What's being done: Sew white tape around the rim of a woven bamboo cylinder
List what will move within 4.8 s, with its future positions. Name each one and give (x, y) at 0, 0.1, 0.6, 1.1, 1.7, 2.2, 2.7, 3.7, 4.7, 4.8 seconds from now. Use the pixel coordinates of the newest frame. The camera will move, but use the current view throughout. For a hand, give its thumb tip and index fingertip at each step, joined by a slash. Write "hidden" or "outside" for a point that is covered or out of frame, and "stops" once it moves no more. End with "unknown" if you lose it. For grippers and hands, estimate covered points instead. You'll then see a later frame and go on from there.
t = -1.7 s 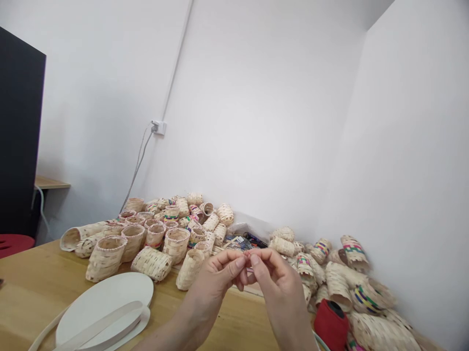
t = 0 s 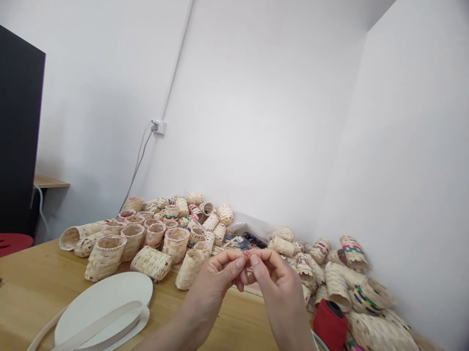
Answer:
red thread with needle: (247, 255) (247, 256) (247, 256) (247, 255) (247, 255) (247, 255) (246, 255) (245, 261) (241, 264) (241, 265)
left hand: (247, 258)/(251, 269) (247, 259)/(251, 269) (247, 257)/(251, 269) (247, 258)/(250, 270) (247, 259)/(250, 270) (248, 260)/(251, 271) (249, 261)/(251, 272) (242, 258)/(250, 263) (238, 253)/(242, 254) (241, 255)/(245, 249)
right hand: (251, 253)/(245, 260) (251, 253)/(246, 260) (251, 253)/(245, 261) (252, 254)/(245, 260) (251, 254)/(245, 262) (251, 253)/(245, 262) (250, 254)/(244, 262) (247, 265)/(243, 283) (244, 266)/(240, 278) (244, 266)/(238, 278)

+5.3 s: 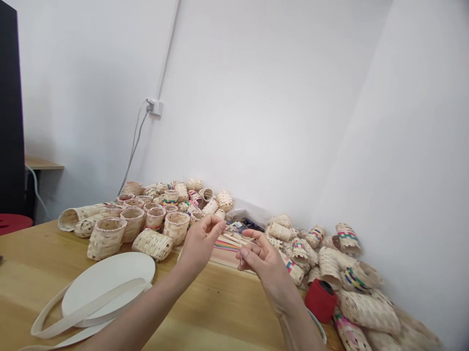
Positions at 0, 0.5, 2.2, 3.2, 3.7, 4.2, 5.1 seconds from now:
red thread with needle: (239, 252) hidden hidden hidden (261, 350) (187, 325) (185, 315)
left hand: (228, 225)/(226, 232) (249, 262)/(252, 262) (231, 231)/(238, 230) unknown
right hand: (241, 248)/(239, 238) (231, 260)/(223, 253) (234, 252)/(246, 220) (353, 336)/(344, 346) (285, 308)/(281, 320) (305, 328)/(309, 347) (267, 323)/(259, 330)

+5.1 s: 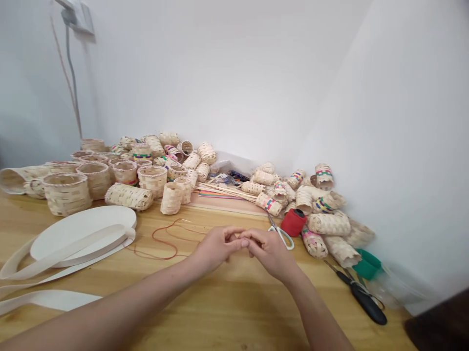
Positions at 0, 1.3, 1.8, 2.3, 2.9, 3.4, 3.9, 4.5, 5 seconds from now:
left hand: (249, 243)/(249, 234) (246, 248)/(246, 229) (235, 229)/(229, 235) (238, 232)/(230, 239) (239, 237)/(232, 244) (241, 242)/(236, 249) (235, 233)/(234, 240) (231, 231)/(229, 240) (230, 229)/(228, 239)
right hand: (245, 239)/(237, 245) (248, 238)/(243, 245) (257, 296)/(243, 294) (250, 241)/(255, 249) (241, 236)/(238, 232) (241, 241)/(242, 245) (239, 234)/(236, 245) (238, 236)/(237, 243) (235, 239)/(240, 243)

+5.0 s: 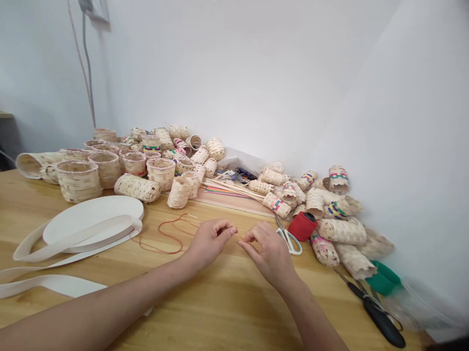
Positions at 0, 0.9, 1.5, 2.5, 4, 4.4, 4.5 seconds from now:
red thread with needle: (171, 238) (176, 236) (173, 229) (176, 249) (224, 239) stops
left hand: (237, 229)/(234, 239) (230, 220)/(226, 230) (232, 217)/(230, 224) (238, 222)/(230, 226) (195, 216)/(193, 210) stops
right hand: (241, 240)/(247, 245) (245, 238)/(236, 233) (277, 219)/(274, 210) unknown

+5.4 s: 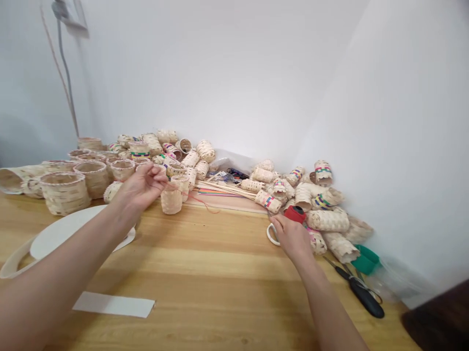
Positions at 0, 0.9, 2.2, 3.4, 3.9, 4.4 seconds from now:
red thread with needle: (208, 208) (178, 207) (148, 235) (179, 212) (150, 197) (164, 282)
left hand: (158, 165)/(151, 168) (32, 142)/(5, 143) (58, 114)/(19, 120) unknown
right hand: (273, 219)/(272, 223) (281, 226)/(280, 230) (158, 251)/(162, 241) (208, 224)/(205, 231) (264, 236)/(259, 242) (252, 200)/(242, 183)

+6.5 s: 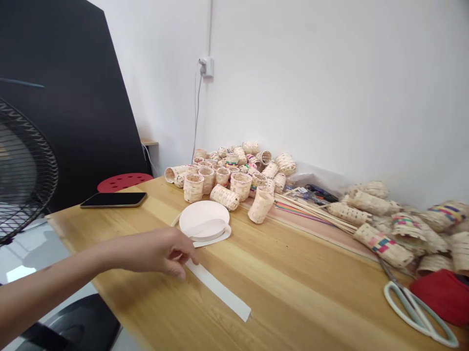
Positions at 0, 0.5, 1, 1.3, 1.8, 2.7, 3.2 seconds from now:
white tape strip: (205, 277) (226, 290) (234, 287) (234, 287) (238, 293) (254, 302) (272, 283)
small woven bamboo cylinder: (260, 207) (260, 207) (260, 207) (264, 202) (299, 263) (314, 294) (331, 284)
left hand: (185, 282)/(199, 275) (214, 279)/(217, 287) (277, 226)/(275, 202) (273, 203)/(265, 186) (318, 281)/(312, 229) (327, 292)/(322, 247) (324, 271)/(310, 263)

